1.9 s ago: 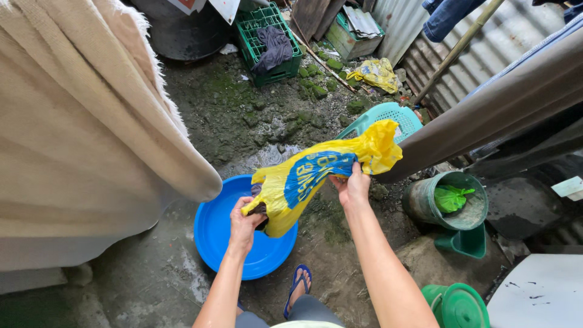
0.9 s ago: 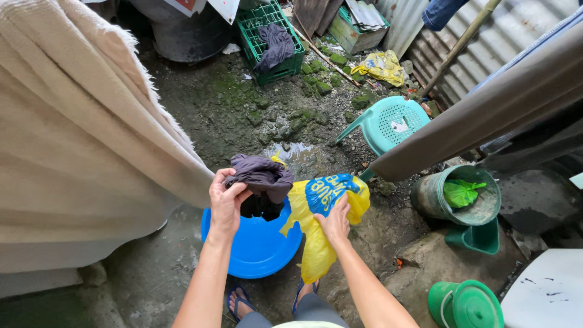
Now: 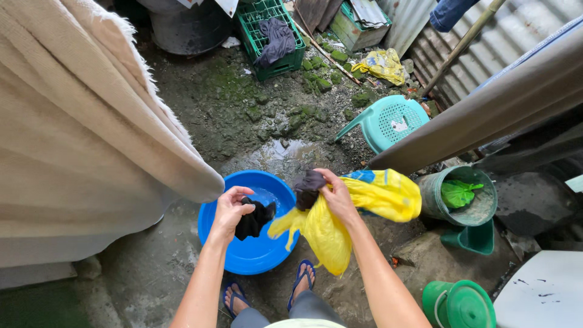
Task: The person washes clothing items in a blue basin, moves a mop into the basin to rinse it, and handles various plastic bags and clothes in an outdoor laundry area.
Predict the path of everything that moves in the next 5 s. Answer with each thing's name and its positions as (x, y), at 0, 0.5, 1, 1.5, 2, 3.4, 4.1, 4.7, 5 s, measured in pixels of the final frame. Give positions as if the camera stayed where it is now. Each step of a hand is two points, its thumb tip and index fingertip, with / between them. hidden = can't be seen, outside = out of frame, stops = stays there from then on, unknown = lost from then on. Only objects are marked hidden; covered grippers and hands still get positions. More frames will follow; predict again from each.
yellow plastic bag with blue print: (346, 208) (321, 246) (308, 251) (326, 241) (298, 233) (314, 255) (305, 251) (341, 258) (317, 255)
small black garment: (253, 219) (271, 230) (254, 226) (237, 223) (246, 228) (234, 235) stops
dark purple-grey garment with orange patch: (309, 189) (291, 209) (276, 211) (276, 199) (257, 207) (263, 215) stops
left hand: (253, 207)/(252, 193) (282, 192)/(284, 197) (260, 203)/(268, 196) (240, 195)/(242, 197) (247, 209)/(239, 197) (313, 256)/(311, 231) (300, 245)/(303, 233) (322, 289)/(320, 234) (316, 256)/(309, 228)
right hand: (317, 184)/(313, 172) (308, 236)/(295, 220) (298, 209)/(299, 201) (316, 204)/(316, 202) (301, 207)/(299, 189) (331, 241)/(332, 228) (327, 261)/(356, 231) (338, 264)/(358, 251) (317, 268)/(327, 250)

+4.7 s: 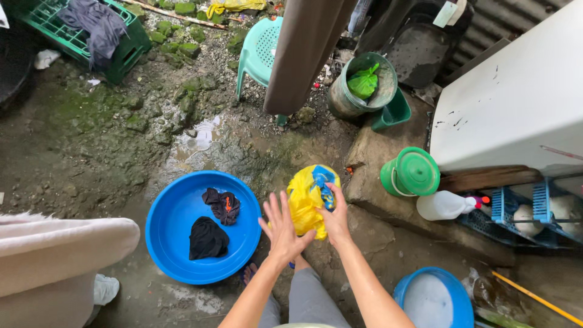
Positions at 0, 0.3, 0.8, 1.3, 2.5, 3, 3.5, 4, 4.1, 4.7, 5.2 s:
yellow plastic bag with blue print: (312, 199) (290, 210) (322, 200) (361, 175) (418, 178) (483, 201) (507, 234) (543, 209) (563, 215) outside outside
left hand: (311, 234)/(281, 192) (291, 211)/(270, 191) (305, 192)/(290, 190) (362, 187)/(341, 162) (384, 131)/(395, 118) (510, 211)/(530, 207) (574, 206)/(579, 209) outside outside outside outside
right hand: (312, 205)/(323, 184) (296, 221)/(296, 200) (334, 211)/(345, 192) (374, 192)/(381, 176) (478, 229)/(489, 225) (502, 224)/(524, 213) (562, 243)/(571, 238) outside outside outside outside

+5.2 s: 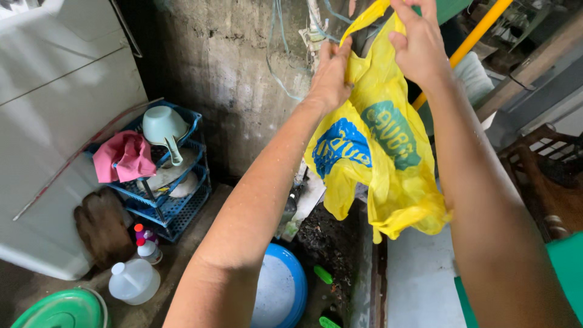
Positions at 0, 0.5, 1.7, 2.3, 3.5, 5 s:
yellow plastic bag with blue print: (375, 146) (369, 153) (392, 173) hidden hidden hidden
left hand: (346, 87)/(347, 36) (321, 116)/(344, 72) (204, 281)/(204, 281) outside unknown
right hand: (395, 37)/(394, 2) (379, 66)/(374, 32) (312, 258)/(318, 251) outside unknown

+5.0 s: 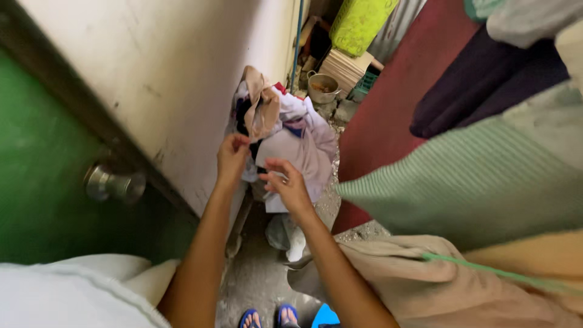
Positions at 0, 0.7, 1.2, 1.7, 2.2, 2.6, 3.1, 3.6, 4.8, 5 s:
small beige garment: (261, 105) (261, 105) (268, 140) (329, 148) (309, 189) (332, 159) (316, 163) (314, 152) (309, 170) (313, 174)
white shirt: (287, 146) (287, 146) (287, 146) (287, 146) (287, 155) (301, 143) (292, 166) (282, 145) (290, 146) (295, 149)
bundle of grey, black and purple clothes: (242, 114) (242, 114) (258, 126) (258, 115) (268, 115) (269, 107) (266, 125) (266, 118) (278, 139) (281, 131)
left hand: (246, 144)/(247, 144) (252, 153)/(242, 148) (252, 171)/(247, 156) (260, 163)/(251, 159) (269, 172)/(260, 172) (263, 174)/(248, 159) (259, 178)/(246, 165) (269, 195)/(271, 176) (280, 200)/(277, 188) (277, 186)/(280, 178)
right hand: (271, 175)/(270, 162) (286, 157)/(283, 153) (266, 165)/(269, 151) (336, 130)/(338, 126) (296, 164)/(299, 158) (340, 138)/(337, 141) (298, 185)/(308, 172) (287, 175)/(281, 157) (304, 171)/(306, 167) (309, 168)/(310, 169)

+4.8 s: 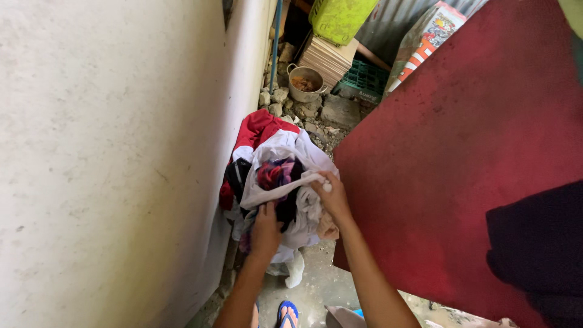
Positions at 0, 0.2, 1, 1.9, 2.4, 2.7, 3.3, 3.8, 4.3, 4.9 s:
small beige garment: (328, 227) (334, 227) (318, 256) (313, 190) (300, 226) stops
white shirt: (299, 196) (307, 196) (289, 217) (287, 180) (283, 200) stops
bundle of grey, black and purple clothes: (278, 191) (285, 211) (217, 188) (291, 268) (284, 245) (272, 210) (308, 218) (328, 226) (294, 222) (253, 245)
left hand: (280, 223)/(276, 205) (276, 214)/(280, 200) (190, 158)/(189, 146) (270, 241)/(281, 239) (255, 204)/(263, 204) (240, 178)/(254, 175) (283, 224)/(277, 210) (335, 220)/(326, 198) (254, 201)/(261, 200) (237, 227)/(224, 219)
right hand: (313, 182)/(317, 174) (320, 175)/(321, 173) (295, 202)/(307, 188) (284, 182)/(287, 160) (311, 192)/(308, 156) (314, 209)/(311, 192) (357, 184)/(329, 179) (380, 213)/(371, 197) (340, 216)/(338, 215) (261, 256)/(270, 238)

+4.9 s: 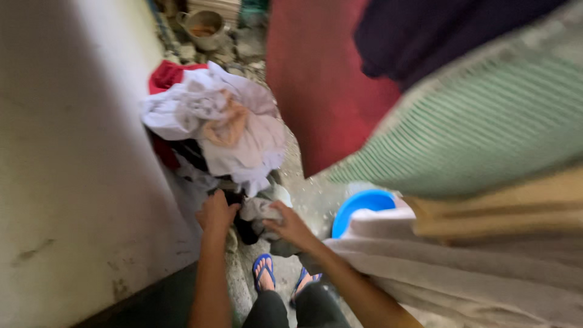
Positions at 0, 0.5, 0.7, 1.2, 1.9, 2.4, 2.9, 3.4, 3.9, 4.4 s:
bundle of grey, black and purple clothes: (255, 219) (279, 285) (298, 297) outside outside outside outside outside hidden hidden
left hand: (237, 206)/(223, 201) (283, 259)/(289, 257) (301, 283)/(307, 284) outside outside outside outside outside outside outside
right hand: (265, 224)/(270, 208) (280, 281)/(290, 260) (308, 308)/(318, 291) outside outside outside outside outside unknown

